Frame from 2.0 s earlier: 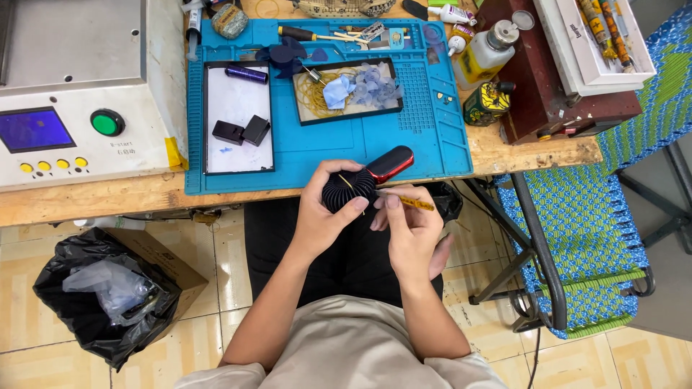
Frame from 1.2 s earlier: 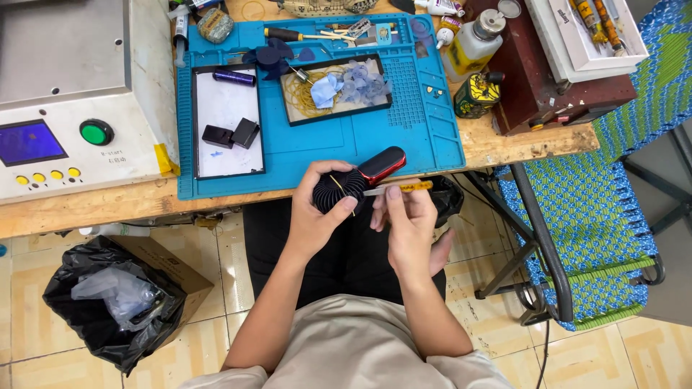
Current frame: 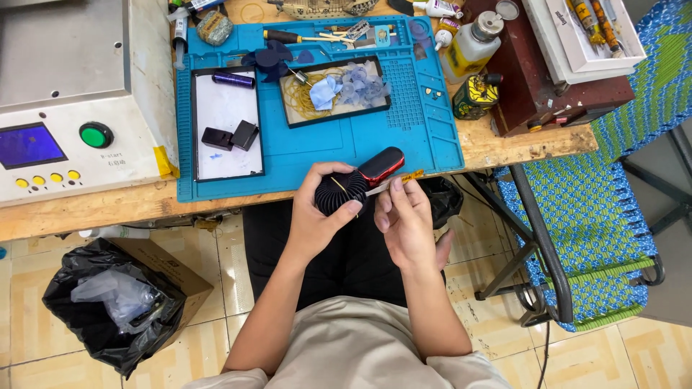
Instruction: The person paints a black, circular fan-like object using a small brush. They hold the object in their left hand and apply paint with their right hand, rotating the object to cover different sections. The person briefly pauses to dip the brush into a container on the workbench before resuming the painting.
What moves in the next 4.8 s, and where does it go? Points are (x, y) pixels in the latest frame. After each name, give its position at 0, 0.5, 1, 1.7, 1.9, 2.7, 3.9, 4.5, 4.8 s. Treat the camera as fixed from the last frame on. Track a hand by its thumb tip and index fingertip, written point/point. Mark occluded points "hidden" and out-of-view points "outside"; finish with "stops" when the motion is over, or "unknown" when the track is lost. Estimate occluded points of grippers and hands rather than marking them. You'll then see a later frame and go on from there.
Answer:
black and red handheld fan: (351, 186) (350, 187) (351, 187) (344, 168) (320, 96) outside outside outside outside
yellow-handled flat metal tool: (396, 182) (407, 189) (406, 188) (398, 152) (348, 41) hidden outside hidden hidden
left hand: (360, 203)/(348, 171) (357, 199)/(349, 172) (359, 204)/(346, 168) (363, 164)/(367, 158) (324, 80)/(329, 78) outside outside outside outside
right hand: (397, 181)/(386, 186) (410, 187)/(401, 195) (399, 185)/(394, 194) (392, 165)/(392, 155) (450, 137)/(433, 140) (355, 19)/outside outside outside (354, 19)/outside

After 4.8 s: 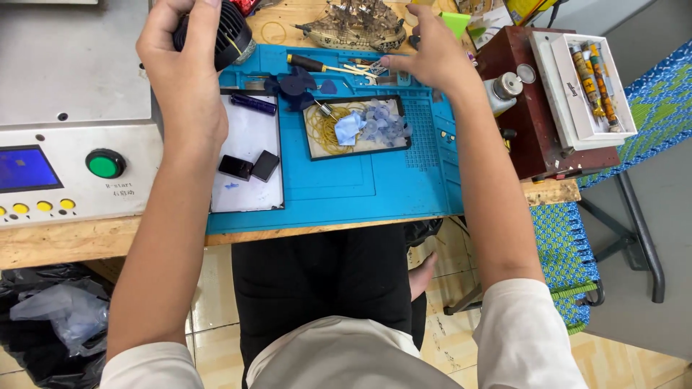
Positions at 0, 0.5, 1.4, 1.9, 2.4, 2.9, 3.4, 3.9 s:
model sailing ship: (355, 27) (355, 27) (353, 29) (360, 9) (345, 7) stops
right hand: (383, 61)/(408, 5) (370, 59)/(394, 9) (370, 53)/(388, 7) (372, 21)/outside (367, 15)/outside (371, 21)/(389, 2) (368, 21)/(386, 4) (366, 22)/(387, 8)

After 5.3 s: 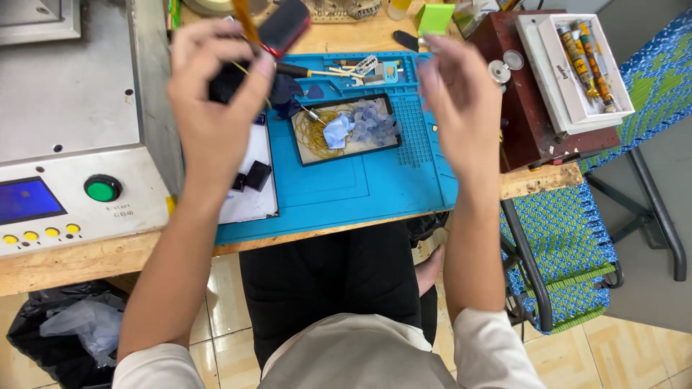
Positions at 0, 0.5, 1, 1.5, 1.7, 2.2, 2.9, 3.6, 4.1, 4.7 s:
black and red handheld fan: (247, 67) (379, 196) (378, 200) (386, 210) (388, 209) (399, 207) (390, 214) (389, 204) stops
yellow-handled flat metal tool: (247, 22) (408, 227) (421, 211) (426, 214) (428, 234) (429, 238) (442, 222) (431, 204) (431, 203) (450, 234)
left hand: (265, 59)/(255, 57) (395, 221)/(394, 212) (388, 224)/(394, 195) (394, 233)/(397, 194) (397, 235)/(398, 196) (411, 228)/(409, 193) (401, 236)/(395, 190) (399, 223)/(396, 189) (398, 223)/(393, 191) (398, 222)/(393, 185)
right hand: (425, 68)/(422, 42) (406, 226)/(399, 220) (429, 207)/(406, 205) (434, 209)/(409, 212) (427, 227)/(407, 220) (420, 226)/(414, 219) (437, 214)/(421, 212) (430, 195)/(411, 202) (428, 197)/(410, 201) (447, 229)/(433, 224)

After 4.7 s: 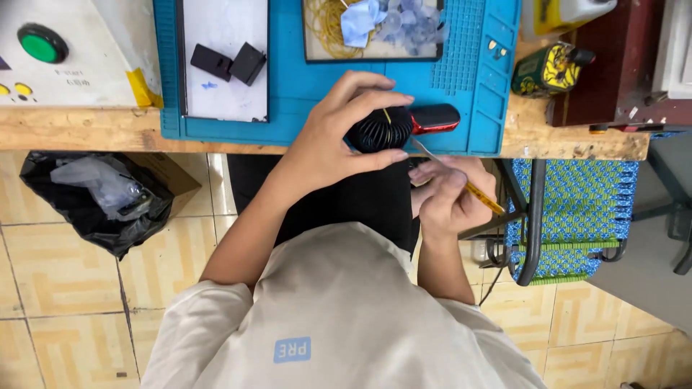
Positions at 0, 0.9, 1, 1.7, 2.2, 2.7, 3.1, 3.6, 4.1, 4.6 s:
black and red handheld fan: (393, 125) (401, 119) (400, 119) (401, 122) (401, 116) (401, 120) (401, 119) (402, 117) (400, 112) (403, 111)
yellow-handled flat metal tool: (462, 179) (451, 143) (459, 128) (455, 136) (446, 160) (443, 152) (442, 166) (458, 144) (430, 167) (447, 148)
left hand: (404, 151)/(410, 102) (397, 155)/(420, 107) (395, 154)/(422, 111) (394, 158)/(419, 107) (398, 156)/(415, 92) (398, 158)/(413, 99) (399, 158)/(415, 96) (398, 155)/(414, 96) (399, 151)/(412, 92) (403, 152)/(409, 87)
right hand: (460, 173)/(445, 162) (442, 131)/(420, 134) (455, 120)/(430, 126) (455, 128)/(427, 130) (439, 141)/(421, 137) (439, 135)/(421, 129) (435, 143)/(419, 137) (453, 132)/(431, 127) (419, 143)/(409, 136) (440, 133)/(418, 130)

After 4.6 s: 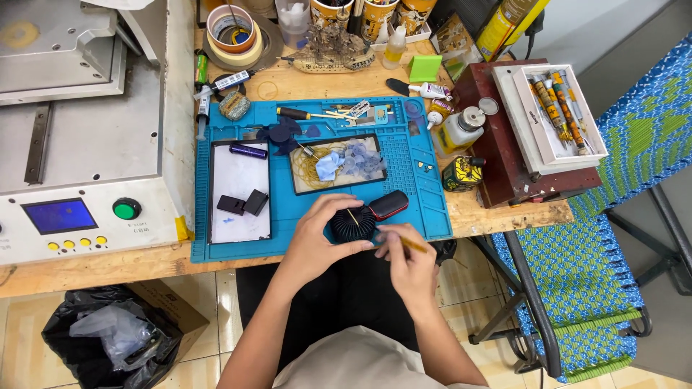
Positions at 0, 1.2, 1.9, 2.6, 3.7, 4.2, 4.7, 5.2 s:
yellow-handled flat metal tool: (402, 240) (401, 248) (408, 251) (417, 244) (401, 257) (407, 248) (408, 247) (418, 250)
right hand: (394, 230)/(378, 230) (392, 233)/(383, 228) (398, 238)/(390, 237) (411, 237)/(396, 235) (390, 245)/(382, 243) (398, 237)/(385, 238) (401, 237)/(385, 235) (412, 244)/(398, 240)

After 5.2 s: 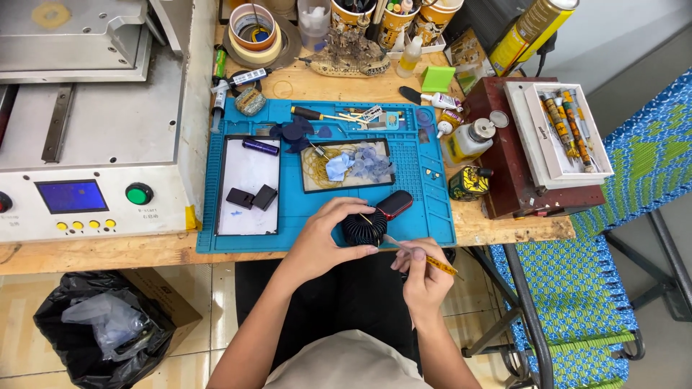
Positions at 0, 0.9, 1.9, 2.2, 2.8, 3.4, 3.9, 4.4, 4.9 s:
black and red handheld fan: (372, 221) (372, 224) (367, 230) (362, 229) (362, 231) (364, 231) (374, 229) (377, 229) (379, 225)
yellow-handled flat metal tool: (424, 256) (412, 257) (435, 266) (420, 263) (415, 260) (433, 263) (394, 272) (384, 272) (382, 263)
left hand: (375, 249)/(375, 211) (375, 257)/(375, 214) (372, 258)/(370, 217) (371, 251)/(364, 214) (370, 252)/(365, 217) (372, 261)/(369, 212) (378, 262)/(380, 214) (380, 264)/(383, 228) (376, 261)/(384, 220)
right hand: (419, 249)/(404, 245) (410, 245)/(390, 244) (438, 260)/(418, 253) (419, 257)/(405, 252) (409, 251)/(397, 248) (435, 259)/(423, 246) (384, 263)/(376, 249) (378, 260)/(374, 245) (374, 261)/(375, 245)

